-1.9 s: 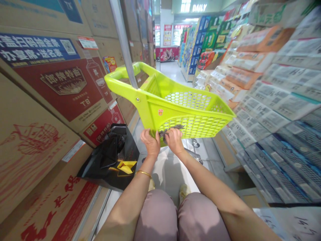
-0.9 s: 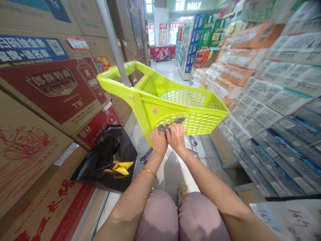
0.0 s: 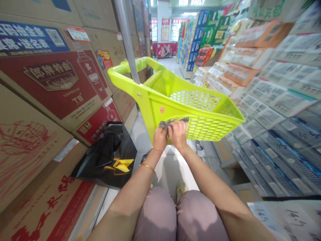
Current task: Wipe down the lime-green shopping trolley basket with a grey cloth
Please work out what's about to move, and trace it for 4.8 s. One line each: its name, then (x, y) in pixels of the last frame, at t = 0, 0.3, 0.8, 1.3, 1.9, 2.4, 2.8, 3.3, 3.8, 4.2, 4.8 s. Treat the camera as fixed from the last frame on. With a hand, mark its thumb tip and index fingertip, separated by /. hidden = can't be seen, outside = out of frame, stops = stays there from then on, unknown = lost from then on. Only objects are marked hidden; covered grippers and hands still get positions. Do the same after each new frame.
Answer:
grey cloth: (171, 123) (171, 121) (176, 130) (166, 121) (176, 132) (171, 128) (176, 132) (169, 128) (170, 132) (168, 124) (171, 128)
right hand: (169, 127)/(169, 124) (168, 127)/(168, 124) (169, 136)/(169, 134) (170, 123)/(169, 120) (168, 139)/(167, 138) (168, 131)/(168, 128) (169, 138)/(169, 137) (169, 129)/(169, 127) (171, 133)/(171, 131) (172, 126)/(170, 122) (172, 130)/(171, 127)

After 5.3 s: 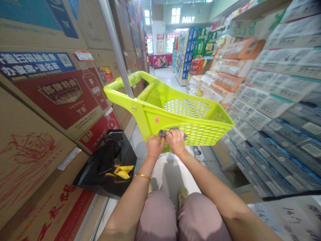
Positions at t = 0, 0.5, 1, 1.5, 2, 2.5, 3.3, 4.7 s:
grey cloth: (170, 132) (168, 130) (174, 135) (178, 126) (177, 122) (182, 118) (183, 115) (179, 115)
left hand: (163, 137)/(163, 140) (164, 136)/(164, 137) (164, 137)/(163, 138) (172, 132)/(172, 130) (171, 132)/(170, 132) (171, 133)/(172, 129) (172, 132)/(173, 128) (171, 131)/(170, 130)
right hand: (166, 136)/(166, 133) (170, 130)/(169, 128) (168, 141)/(167, 139) (179, 128)/(180, 125) (172, 128)/(176, 122) (182, 123)/(180, 121) (183, 122)/(179, 117) (177, 121)/(176, 118)

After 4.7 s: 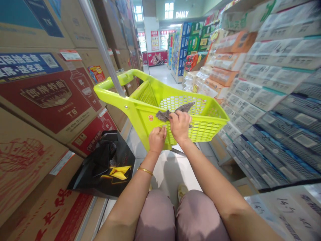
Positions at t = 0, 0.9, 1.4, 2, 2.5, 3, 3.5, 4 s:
grey cloth: (173, 113) (167, 123) (174, 136) (167, 123) (173, 136) (167, 121) (174, 129) (174, 123)
left hand: (166, 130)/(165, 128) (165, 131)/(163, 134) (165, 130)/(165, 127) (163, 132)/(165, 130) (163, 131)/(165, 126) (164, 132)/(165, 129) (163, 132)/(165, 127) (171, 131)/(171, 133)
right hand: (171, 119)/(170, 116) (172, 125)/(170, 121) (167, 142)/(166, 141) (169, 125)/(166, 122) (168, 142)/(167, 141) (169, 124)/(166, 121) (171, 135)/(168, 132) (176, 128)/(173, 126)

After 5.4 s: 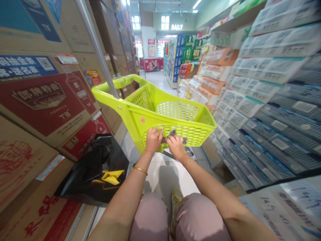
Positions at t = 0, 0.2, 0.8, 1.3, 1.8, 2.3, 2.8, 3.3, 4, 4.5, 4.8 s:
grey cloth: (173, 135) (170, 131) (172, 132) (171, 126) (173, 133) (171, 132) (171, 133) (170, 136) (173, 134) (173, 122) (172, 120)
right hand: (168, 142)/(165, 140) (169, 132)/(166, 128) (165, 141)/(166, 139) (169, 131)/(169, 129) (166, 140)/(165, 135) (168, 136)/(167, 132) (166, 137)/(165, 133) (168, 140)/(165, 138) (167, 140)/(165, 138) (173, 122)/(171, 119) (171, 123)/(168, 120)

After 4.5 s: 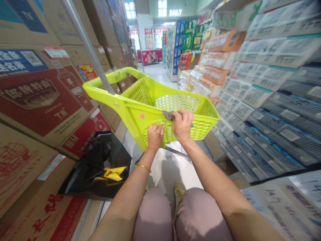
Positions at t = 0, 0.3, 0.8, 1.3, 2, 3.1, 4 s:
grey cloth: (173, 116) (172, 114) (174, 127) (173, 125) (186, 118) (186, 126) (185, 126)
left hand: (164, 127)/(164, 128) (163, 127)/(163, 128) (163, 127)/(163, 128) (164, 127)/(164, 127) (177, 128)/(176, 128) (179, 127)/(177, 124) (177, 127)/(176, 123)
right hand: (174, 117)/(171, 113) (172, 118)/(168, 114) (170, 133)/(167, 132) (169, 132)/(166, 130) (185, 124)/(182, 120) (183, 128)/(180, 125) (181, 133)/(177, 130)

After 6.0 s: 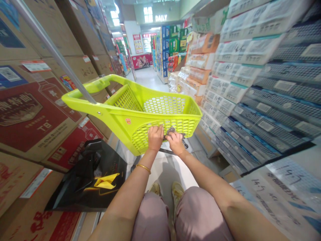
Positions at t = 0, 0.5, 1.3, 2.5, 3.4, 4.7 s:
grey cloth: (171, 131) (167, 124) (172, 130) (170, 122) (184, 117) (173, 125)
lime-green shopping trolley: (143, 116) (144, 116) (143, 117) (144, 116) (147, 115) (136, 119)
left hand: (163, 129)/(163, 125) (163, 129)/(163, 130) (163, 129)/(163, 126) (163, 129)/(163, 127) (180, 126)/(179, 128) (167, 132)/(168, 136)
right hand: (169, 140)/(165, 138) (167, 127)/(163, 125) (171, 137)/(166, 134) (172, 126)/(167, 122) (184, 121)/(185, 118) (171, 135)/(168, 129)

